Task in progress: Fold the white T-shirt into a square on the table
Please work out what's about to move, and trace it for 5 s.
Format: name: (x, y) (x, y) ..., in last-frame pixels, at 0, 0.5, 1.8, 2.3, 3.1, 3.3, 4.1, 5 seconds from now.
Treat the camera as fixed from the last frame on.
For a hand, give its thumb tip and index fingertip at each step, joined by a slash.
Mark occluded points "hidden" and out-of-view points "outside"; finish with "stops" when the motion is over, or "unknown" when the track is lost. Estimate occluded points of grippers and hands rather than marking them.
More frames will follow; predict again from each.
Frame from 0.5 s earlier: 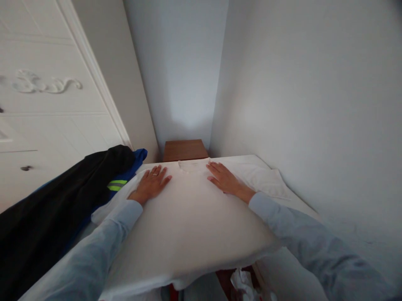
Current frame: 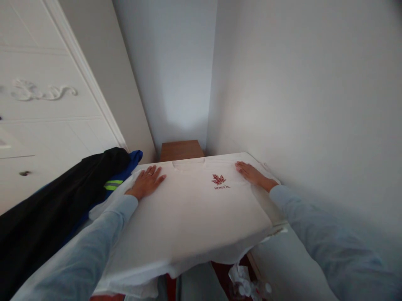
white T-shirt with red leaf logo: (193, 219) (194, 220) (186, 226) (185, 226) (181, 221) (182, 224) (186, 221) (181, 227)
left hand: (163, 177)/(160, 168) (162, 176)/(160, 170) (104, 199)/(111, 196) (104, 191)/(110, 188) (89, 168)/(98, 162) (132, 183)/(135, 174) (153, 201)/(149, 186) (153, 201)/(148, 185)
right hand: (237, 170)/(233, 166) (228, 175)/(225, 167) (172, 192)/(172, 184) (172, 192)/(171, 185) (172, 192)/(171, 185) (172, 193)/(172, 185) (148, 177)/(152, 172) (146, 184)/(146, 174)

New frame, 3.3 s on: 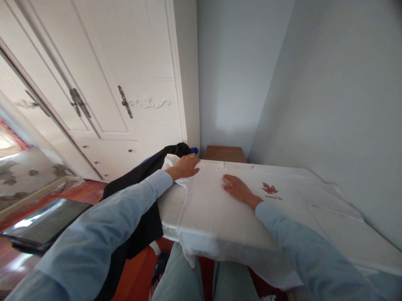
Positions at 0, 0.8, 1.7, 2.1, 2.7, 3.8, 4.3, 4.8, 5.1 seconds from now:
white T-shirt with red leaf logo: (229, 214) (232, 214) (228, 217) (232, 216) (234, 217) (237, 217) stops
left hand: (197, 168)/(198, 162) (209, 187)/(204, 175) (209, 187)/(204, 174) (208, 185)/(203, 174) (207, 184)/(203, 175) (249, 197)/(243, 186) stops
right hand: (223, 186)/(222, 180) (203, 168)/(205, 165) (202, 173)/(202, 166) (254, 205)/(250, 192) (321, 214)/(320, 203) (318, 188)/(324, 193) (324, 190)/(331, 193) unknown

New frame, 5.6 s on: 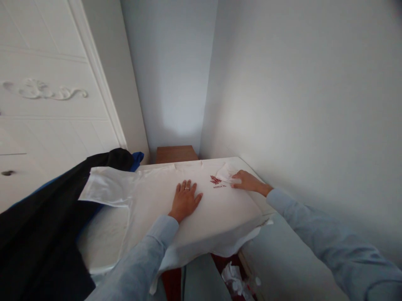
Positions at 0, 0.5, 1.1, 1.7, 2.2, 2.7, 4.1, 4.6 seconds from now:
right hand: (233, 185)/(232, 178) (222, 176)/(222, 180) (223, 172)/(220, 167) (216, 170)/(215, 164) (217, 203)/(210, 190) (228, 198)/(226, 186) (225, 192)/(222, 195) (215, 187)/(214, 178)

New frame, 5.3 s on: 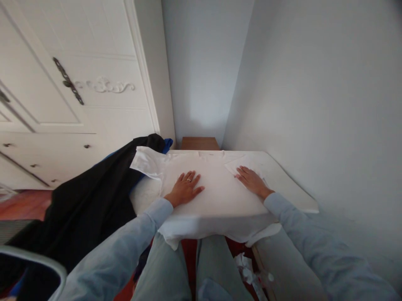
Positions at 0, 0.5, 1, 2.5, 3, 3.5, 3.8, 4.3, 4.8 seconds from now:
white T-shirt with red leaf logo: (210, 201) (211, 202) (209, 202) (203, 205) (203, 207) (207, 205) (207, 203) (200, 202) (205, 200)
left hand: (202, 188)/(200, 176) (179, 201)/(180, 186) (181, 202)/(180, 186) (181, 202)/(180, 188) (179, 201)/(180, 188) (162, 187)/(161, 177) (144, 160)/(136, 159) (149, 151)/(149, 142) (175, 174)/(170, 164)
right hand: (237, 176)/(235, 170) (237, 176)/(236, 170) (214, 172)/(213, 166) (166, 161)/(168, 159) (168, 171)/(168, 163) (183, 179)/(182, 172) (178, 176)/(177, 169) (166, 177)/(164, 174) unknown

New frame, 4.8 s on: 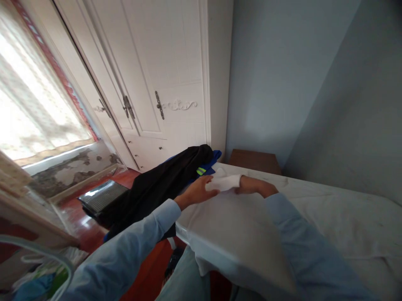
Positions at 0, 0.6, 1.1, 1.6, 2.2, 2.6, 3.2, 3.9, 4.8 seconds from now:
left hand: (218, 191)/(215, 178) (207, 194)/(209, 196) (201, 193)/(207, 188) (212, 197)/(215, 193) (210, 196)/(214, 190) (210, 195)/(214, 190) (214, 199)/(218, 198) (220, 171)/(218, 172) (223, 174)/(222, 170)

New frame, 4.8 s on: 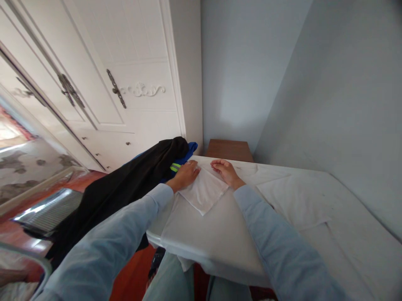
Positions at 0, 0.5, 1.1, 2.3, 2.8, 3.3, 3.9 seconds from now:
white T-shirt with red leaf logo: (231, 226) (230, 228) (227, 241) (237, 250) (235, 223) (236, 224) (237, 243)
left hand: (198, 169)/(198, 164) (187, 206)/(188, 188) (188, 201)/(187, 187) (185, 255)/(190, 227) unknown
right hand: (212, 166)/(213, 163) (211, 168)/(211, 165) (213, 171)/(213, 167) outside/(372, 295) outside/(311, 294) outside outside

